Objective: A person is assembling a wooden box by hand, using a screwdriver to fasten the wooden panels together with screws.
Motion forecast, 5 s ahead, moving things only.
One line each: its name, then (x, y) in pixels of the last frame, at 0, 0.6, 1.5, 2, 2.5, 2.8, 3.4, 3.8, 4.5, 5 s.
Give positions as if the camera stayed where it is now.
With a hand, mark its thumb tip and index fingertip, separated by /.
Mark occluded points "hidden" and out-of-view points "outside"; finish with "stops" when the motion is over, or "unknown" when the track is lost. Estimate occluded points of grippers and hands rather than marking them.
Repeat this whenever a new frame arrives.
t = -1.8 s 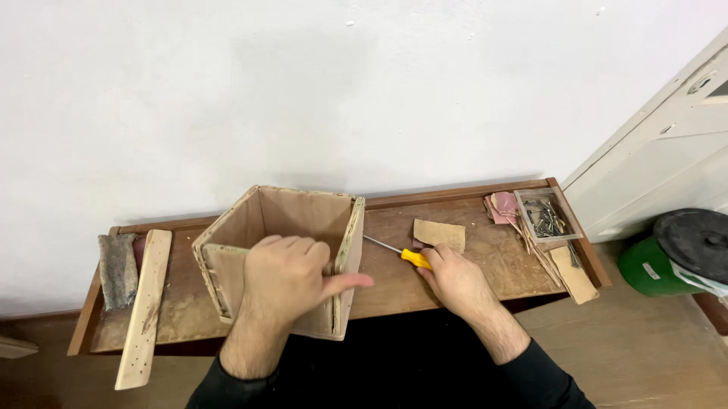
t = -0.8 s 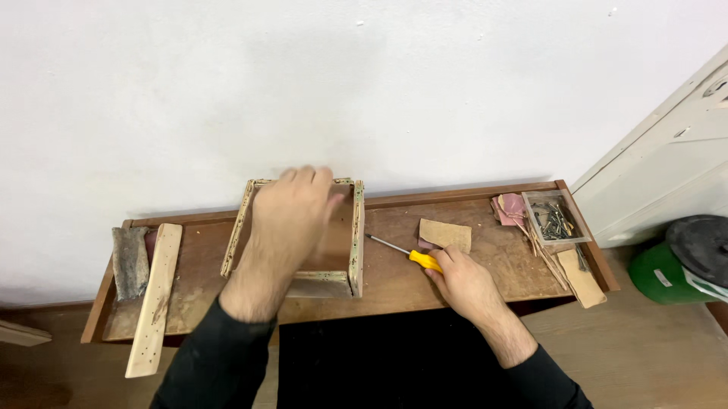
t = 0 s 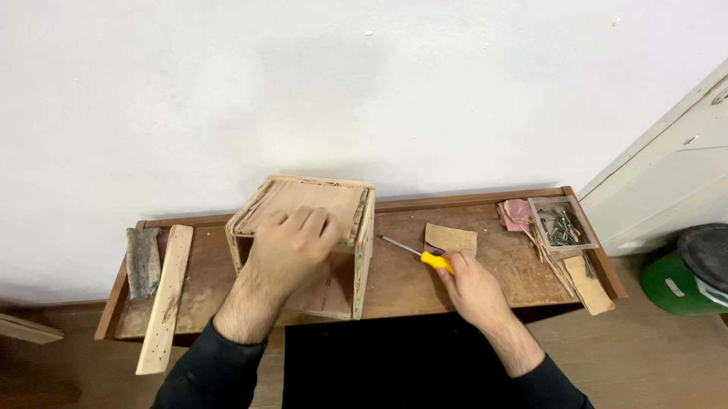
yellow-handled screwdriver: (423, 257) (474, 259) (445, 292) (437, 294) (437, 293) (437, 293) (433, 298) (432, 288) (451, 228) (399, 200)
left hand: (325, 219)/(324, 225) (301, 245)/(323, 235) (353, 171)/(327, 184) (347, 175)/(325, 177) (344, 175)/(324, 174) (342, 172)/(325, 174) (340, 173)/(326, 178) (337, 165)/(327, 182) (286, 284)/(228, 252) (245, 275)/(231, 271)
right hand: (439, 273)/(443, 261) (493, 275)/(493, 268) (469, 301)/(465, 290) (462, 298)/(457, 302) (463, 294)/(457, 304) (464, 290)/(459, 307) (455, 303)/(440, 314) (447, 307)/(446, 285) (455, 247)/(440, 241) (405, 215)/(390, 220)

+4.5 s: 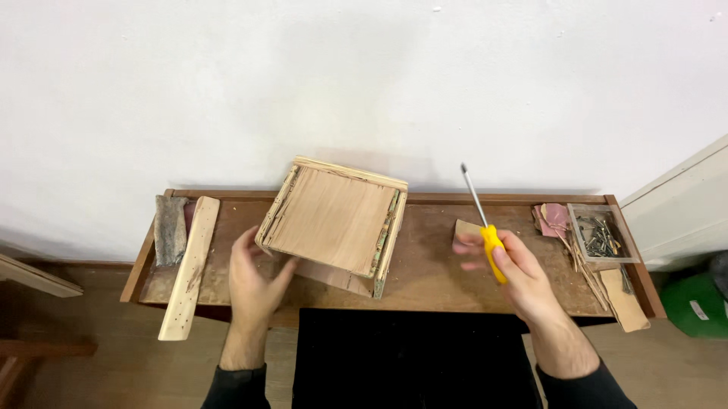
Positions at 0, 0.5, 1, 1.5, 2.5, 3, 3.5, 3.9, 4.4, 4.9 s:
wooden box: (334, 227) (332, 227) (326, 233) (342, 239) (327, 236) (351, 237) (372, 245) (367, 252) (367, 254) (361, 235)
yellow-handled screwdriver: (487, 228) (435, 194) (427, 202) (437, 263) (387, 311) (439, 267) (492, 250) (463, 220) (477, 278) (458, 273)
left hand: (309, 269)/(254, 231) (270, 255)/(257, 250) (261, 250)/(251, 243) (251, 239)/(281, 230) (274, 255)/(265, 227) (321, 297)/(302, 256) (419, 352)/(393, 288) (435, 349)/(431, 289) (377, 312)/(335, 274) (348, 278)/(280, 219)
right hand: (490, 248)/(472, 240) (441, 210)/(423, 214) (430, 221)/(414, 225) (442, 285)/(424, 276) (392, 338)/(375, 317) (436, 293)/(415, 282) (484, 268)/(468, 249) (460, 239)/(446, 237) (468, 296)/(451, 286) (452, 295)/(440, 283)

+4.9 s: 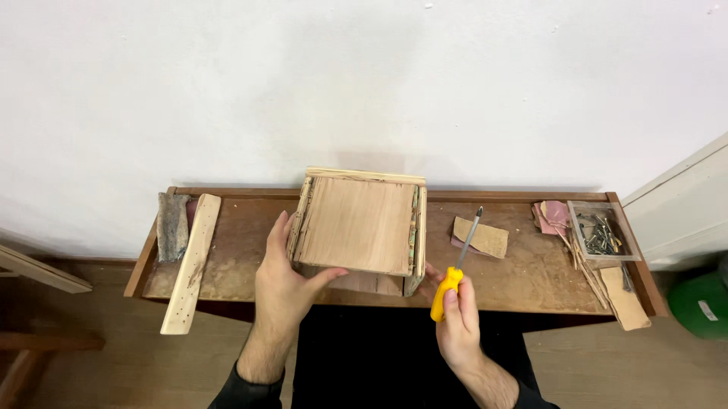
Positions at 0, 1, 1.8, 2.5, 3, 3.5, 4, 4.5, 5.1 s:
yellow-handled screwdriver: (456, 269) (454, 269) (484, 279) (495, 286) (493, 276) (492, 265) (493, 256) (493, 245) (495, 242)
small metal screw: hidden hidden hidden (414, 265) (414, 265) (417, 250) stops
left hand: (346, 273)/(279, 215) (330, 232)/(310, 217) (380, 155)/(348, 168) (379, 159)/(347, 169) (365, 153)/(336, 156) (355, 144)/(326, 149) stops
right hand: (450, 291)/(439, 280) (452, 287)/(438, 278) (496, 299)/(494, 285) (504, 304)/(501, 297) (507, 295)/(503, 287) (502, 278)/(496, 275) (510, 274)/(512, 250) (498, 269)/(499, 231) (503, 254)/(508, 238)

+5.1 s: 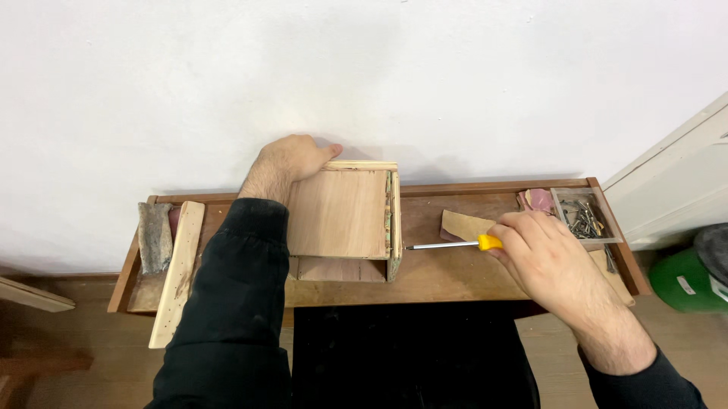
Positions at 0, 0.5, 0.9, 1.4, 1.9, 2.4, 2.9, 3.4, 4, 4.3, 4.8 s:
yellow-handled screwdriver: (480, 242) (483, 249) (483, 238) (437, 257) (440, 235) (440, 235) (440, 235) (511, 224) (532, 231) (519, 226) (502, 229)
left hand: (340, 146)/(312, 151) (342, 146)/(312, 152) (341, 147)/(312, 152) (343, 144)/(312, 154) (346, 142)/(314, 153) (342, 147)/(311, 156) (338, 145)/(309, 158) (346, 156)/(321, 167) stops
right hand: (490, 248)/(494, 232) (498, 251)/(496, 241) (486, 256)/(491, 239) (434, 268)/(446, 263) (409, 243)/(406, 265) (559, 214)/(565, 215) (485, 248)/(488, 232) (485, 248)/(482, 238) (486, 250)/(476, 244) (486, 250)/(480, 239) (487, 250)/(485, 230)

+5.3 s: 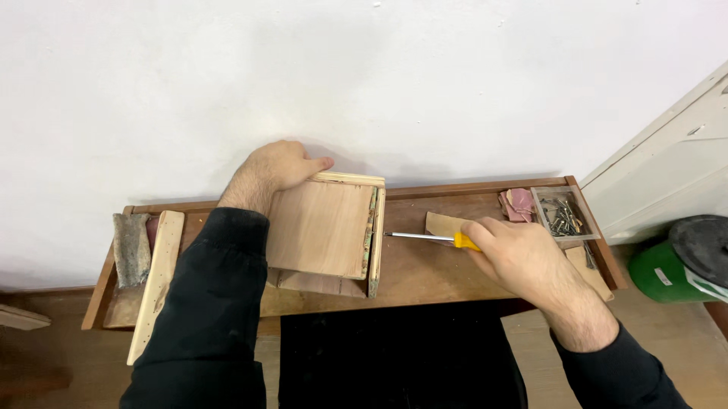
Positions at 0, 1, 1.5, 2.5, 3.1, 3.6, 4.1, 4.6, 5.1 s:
yellow-handled screwdriver: (455, 240) (455, 240) (454, 238) (459, 239) (459, 241) (461, 241) (460, 237) (460, 247) (436, 260)
right hand: (471, 250)/(469, 233) (463, 254)/(463, 225) (466, 249)/(466, 232) (463, 251)/(462, 225) (472, 251)/(469, 232) (468, 252)/(469, 225) (466, 250)/(470, 226) (469, 260)/(471, 241) (438, 272)/(447, 263)

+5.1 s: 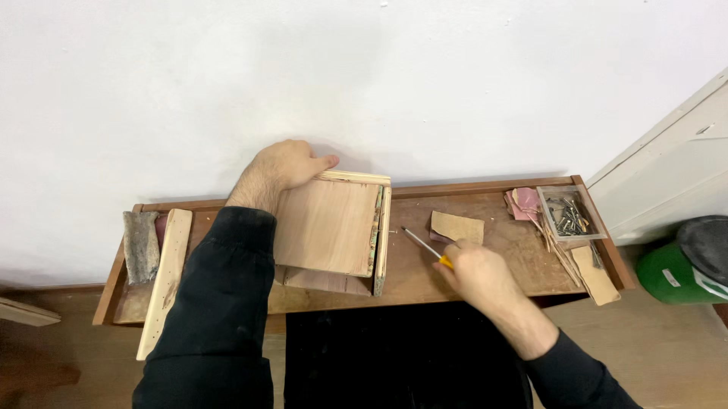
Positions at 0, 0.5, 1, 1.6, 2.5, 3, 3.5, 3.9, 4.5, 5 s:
wooden box: (329, 232) (330, 232) (331, 231) (328, 232) (324, 232) (328, 230) (352, 236) (353, 250) (352, 250) (321, 278)
yellow-handled screwdriver: (441, 258) (418, 269) stops
left hand: (336, 158)/(313, 169) (338, 156)/(315, 170) (338, 157)/(316, 169) (336, 159)/(311, 173) (336, 153)/(301, 181) (298, 159)/(282, 190) (294, 223)/(287, 271) (287, 248)/(292, 301) (339, 352)/(321, 295) (388, 222)/(346, 245)
right hand: (443, 271)/(452, 261) (413, 231)/(423, 235) (398, 235)/(395, 240) (542, 200)/(552, 219) (367, 303)/(400, 287) (398, 226)/(410, 229) (362, 171)/(363, 159) (323, 185)/(323, 179) (327, 186)/(326, 181) (392, 242)/(366, 211)

